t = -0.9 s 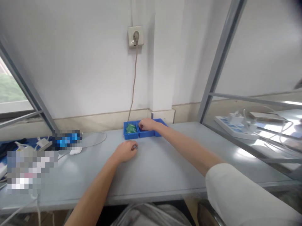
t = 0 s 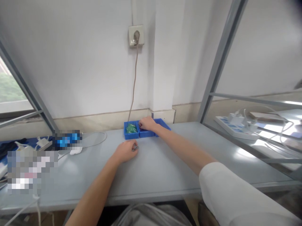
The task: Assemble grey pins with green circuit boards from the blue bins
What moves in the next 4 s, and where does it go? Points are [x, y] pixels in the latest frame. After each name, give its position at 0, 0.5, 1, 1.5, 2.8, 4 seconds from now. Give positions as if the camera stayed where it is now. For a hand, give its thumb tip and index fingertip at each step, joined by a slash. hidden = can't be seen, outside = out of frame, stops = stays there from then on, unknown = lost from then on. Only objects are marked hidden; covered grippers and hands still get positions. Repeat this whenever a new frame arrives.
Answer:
small grey pin: [135, 148] [134, 146] [132, 136] [133, 136] [148, 123] [142, 126]
left hand: [135, 151]/[137, 148] [135, 148]/[135, 148] [132, 138]/[132, 136] [134, 138]/[133, 137] [135, 138]/[135, 138] [135, 140]/[136, 140]
right hand: [141, 128]/[142, 128] [140, 123]/[140, 124] [133, 136]/[136, 137] [134, 136]/[138, 135] [149, 122]/[148, 122] [145, 128]/[143, 129]

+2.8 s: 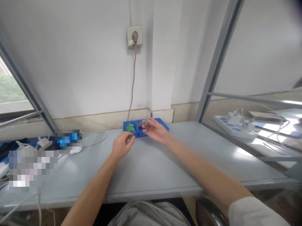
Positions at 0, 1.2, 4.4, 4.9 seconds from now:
right hand: [147, 121]/[147, 121] [144, 128]/[142, 128] unknown

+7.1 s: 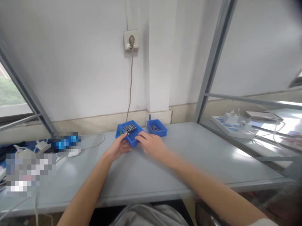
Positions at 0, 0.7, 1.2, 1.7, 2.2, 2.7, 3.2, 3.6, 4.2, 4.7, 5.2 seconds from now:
blue plastic bin: [131, 132] [130, 133] [135, 137] [137, 137] [142, 133] [146, 133] [144, 133] [142, 134] stops
bunch of grey pins: [129, 128] [128, 130] [134, 133] [138, 141] [142, 139] [145, 139] [143, 142] hidden hidden hidden hidden
left hand: [128, 133]/[132, 138] [125, 133]/[127, 136] [129, 136]/[131, 138] [130, 136]/[133, 138] [139, 146]/[135, 135] [141, 153]/[137, 152] [147, 157]/[142, 136] [147, 155]/[146, 137] [148, 156]/[144, 138] [148, 155]/[143, 138] [146, 154]/[144, 138]
right hand: [142, 143]/[136, 140] [138, 144]/[134, 134] [142, 131]/[134, 136] [143, 132]/[140, 132] [148, 131]/[144, 132] [149, 131]/[153, 131] [146, 134]/[151, 132] [143, 138]/[150, 134] [141, 136]/[147, 128] [139, 137]/[146, 128] [139, 137]/[145, 128]

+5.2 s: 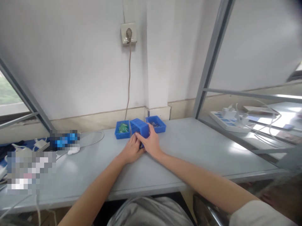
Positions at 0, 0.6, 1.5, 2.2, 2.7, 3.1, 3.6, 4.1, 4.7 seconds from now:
blue plastic bin: [140, 129] [140, 128] [136, 131] [138, 128] [144, 125] [148, 122] [148, 124] [146, 125] [138, 124]
left hand: [145, 149]/[143, 134] [145, 149]/[144, 135] [145, 151]/[144, 140] [145, 150]/[145, 142] [146, 150]/[145, 141] [146, 148]/[143, 142] [146, 152]/[144, 141] [137, 138]/[137, 132] [137, 127]/[138, 127]
right hand: [137, 133]/[144, 123] [137, 133]/[144, 123] [136, 138]/[137, 126] [139, 133]/[140, 122] [144, 126]/[148, 116] [155, 116]/[156, 116] [156, 116]/[157, 117] [153, 117]/[154, 118] [162, 118]/[164, 119]

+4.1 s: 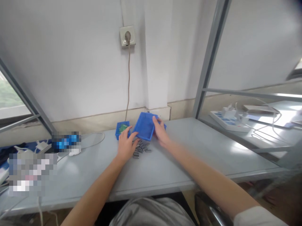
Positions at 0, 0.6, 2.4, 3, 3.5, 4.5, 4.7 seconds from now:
blue plastic bin: [145, 126] [129, 129] stops
blue plastic bin: [164, 126] [155, 125] [158, 121] [148, 130] [142, 131] stops
left hand: [137, 139]/[137, 133] [137, 128]/[138, 128] [119, 126]/[111, 124] [143, 151]/[139, 139] [142, 150]/[135, 136] [141, 148]/[132, 135] [142, 149]/[132, 134]
right hand: [153, 117]/[154, 119] [162, 119]/[164, 119] [159, 128]/[169, 116] [148, 139]/[158, 116] [141, 140]/[147, 118] [139, 141]/[144, 123] [140, 141]/[145, 122]

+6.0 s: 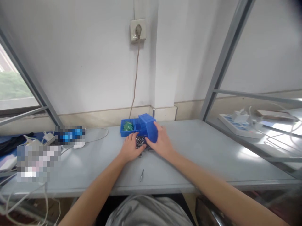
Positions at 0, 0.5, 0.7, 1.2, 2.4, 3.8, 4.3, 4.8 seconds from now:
blue bin with green circuit boards: [128, 127] [128, 127] [128, 127] [128, 127] [130, 127] [153, 128] [182, 135] [172, 132]
blue plastic bin: [149, 127] [150, 126] [152, 124] [164, 118] [159, 125] hidden [160, 124] [160, 124]
left hand: [145, 145]/[140, 133] [143, 143]/[140, 134] [142, 142]/[139, 134] [141, 140]/[138, 133] [131, 136]/[130, 130] [144, 135]/[144, 132] [147, 178]/[148, 177] [149, 167]/[148, 145]
right hand: [147, 138]/[154, 121] [150, 136]/[157, 120] [152, 133]/[162, 118] [169, 121]/[176, 119] [163, 125]/[164, 123] [159, 124]/[160, 120] [182, 134]/[202, 129] [169, 133]/[190, 125]

